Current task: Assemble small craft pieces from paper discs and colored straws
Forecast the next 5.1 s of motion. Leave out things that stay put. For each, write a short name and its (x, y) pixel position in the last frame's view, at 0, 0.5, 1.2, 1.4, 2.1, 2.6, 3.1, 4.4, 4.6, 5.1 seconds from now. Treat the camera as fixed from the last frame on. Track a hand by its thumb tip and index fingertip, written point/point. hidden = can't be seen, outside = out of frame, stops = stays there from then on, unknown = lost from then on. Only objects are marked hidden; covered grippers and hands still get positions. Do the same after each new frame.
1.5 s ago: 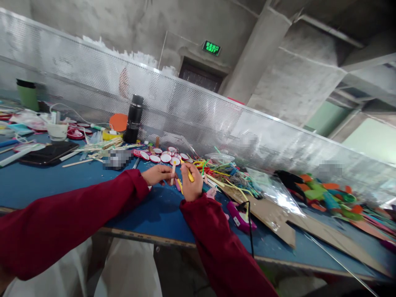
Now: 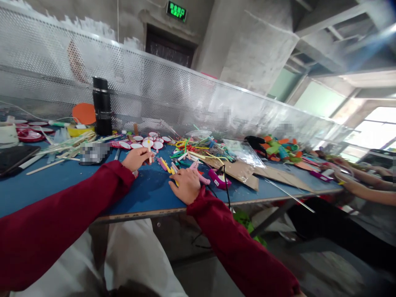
pink marker: (163, 165) (163, 165) (163, 165) (163, 165) (159, 160) (172, 142) (168, 147) (161, 155) (158, 156) (158, 157)
small wooden craft stick: (150, 153) (149, 153) (148, 154) (147, 151) (145, 148) (141, 144) (149, 152) stops
left hand: (155, 153)/(153, 157) (154, 152)/(152, 157) (153, 150)/(150, 156) (151, 150)/(150, 152) (148, 148)/(148, 150) (145, 146)/(145, 149) (154, 154)/(151, 155) (153, 154)/(148, 157) stops
right hand: (170, 181)/(171, 177) (179, 174)/(181, 177) (170, 170)/(174, 172) (163, 162)/(167, 165) (163, 161)/(165, 165) (174, 148)/(173, 142) (162, 140)/(164, 141) (156, 149)/(157, 152) stops

